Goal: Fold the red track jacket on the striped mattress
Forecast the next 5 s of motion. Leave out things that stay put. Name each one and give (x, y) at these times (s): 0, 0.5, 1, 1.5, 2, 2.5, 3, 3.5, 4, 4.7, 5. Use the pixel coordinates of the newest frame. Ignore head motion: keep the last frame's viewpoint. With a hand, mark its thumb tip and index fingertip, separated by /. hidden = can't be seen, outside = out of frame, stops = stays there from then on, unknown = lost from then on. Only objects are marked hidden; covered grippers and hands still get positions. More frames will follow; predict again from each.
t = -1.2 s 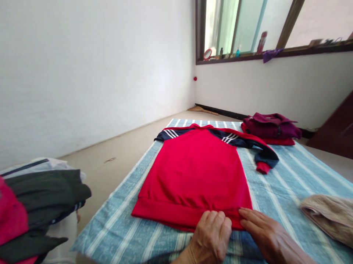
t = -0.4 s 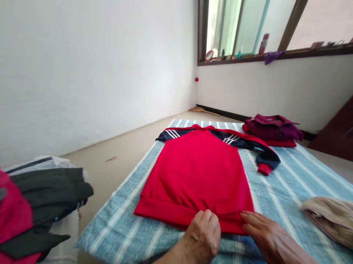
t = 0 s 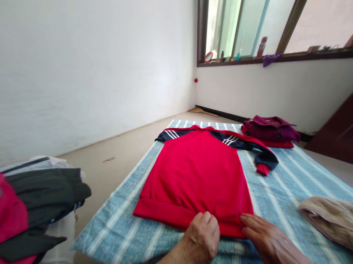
left hand: (217, 235)/(215, 236) (218, 236)/(215, 238) (218, 235)/(216, 230) (213, 230)/(213, 230) (194, 226)/(201, 218) (192, 227)/(199, 221) (192, 228)/(196, 222) (191, 226)/(195, 225) unknown
right hand: (253, 235)/(241, 237) (248, 240)/(240, 238) (217, 214)/(211, 199) (215, 214)/(210, 198) stops

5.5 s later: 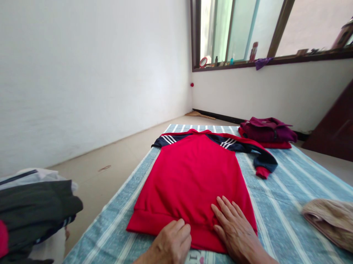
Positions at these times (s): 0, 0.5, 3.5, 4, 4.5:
left hand: (191, 246)/(191, 249) (203, 221)/(201, 199) unknown
right hand: (216, 226)/(210, 208) (216, 224)/(210, 206) (185, 154)/(191, 149) unknown

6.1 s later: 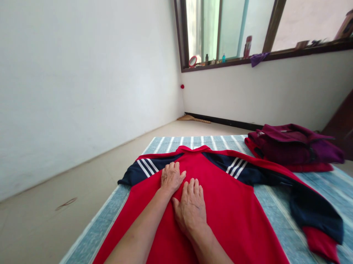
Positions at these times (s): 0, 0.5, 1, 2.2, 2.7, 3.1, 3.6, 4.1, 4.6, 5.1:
left hand: (183, 172)/(179, 167) (183, 172)/(180, 168) (183, 171)/(180, 168) (183, 171)/(180, 167) (176, 165)/(177, 164) (172, 163)/(175, 161) (173, 165)/(171, 151) (174, 165)/(169, 159) (173, 165)/(172, 163) (172, 164)/(171, 162)

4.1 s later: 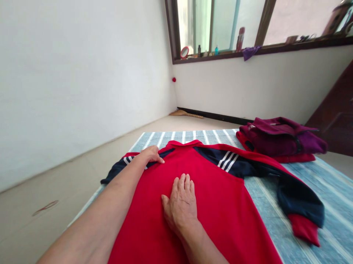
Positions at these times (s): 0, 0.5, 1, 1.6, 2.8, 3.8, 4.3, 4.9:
left hand: (163, 162)/(159, 156) (163, 162)/(162, 160) (162, 161)/(161, 159) (162, 161)/(162, 158) (164, 155)/(157, 150) (156, 148)/(157, 147) (169, 158)/(167, 157) (173, 161)/(174, 157)

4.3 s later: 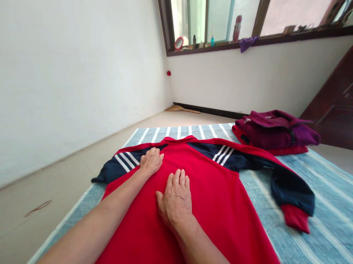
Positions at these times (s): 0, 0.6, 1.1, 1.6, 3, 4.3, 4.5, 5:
left hand: (163, 155)/(161, 154) (168, 158)/(168, 153) (176, 160)/(176, 152) (181, 161)/(183, 154) (182, 158)/(186, 155) (171, 168)/(170, 164) (166, 169)/(163, 163) (163, 170)/(158, 163)

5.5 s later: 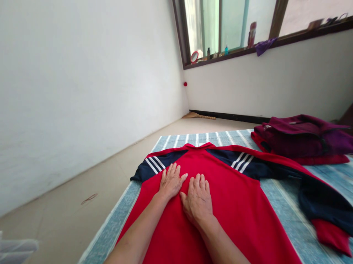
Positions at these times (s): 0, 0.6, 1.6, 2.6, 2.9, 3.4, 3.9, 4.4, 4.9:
left hand: (185, 175)/(179, 167) (182, 176)/(177, 170) (179, 177)/(176, 173) (193, 179)/(178, 172) (192, 180)/(178, 172) (194, 179)/(179, 172) (190, 179)/(178, 171) (196, 179)/(179, 171) (189, 180)/(182, 171)
right hand: (183, 193)/(192, 178) (183, 192)/(192, 178) (185, 195)/(193, 180) (198, 198)/(197, 178) (198, 195)/(196, 182) (196, 193)/(195, 182) (195, 195)/(195, 182) (189, 206)/(190, 191) (165, 194)/(167, 191)

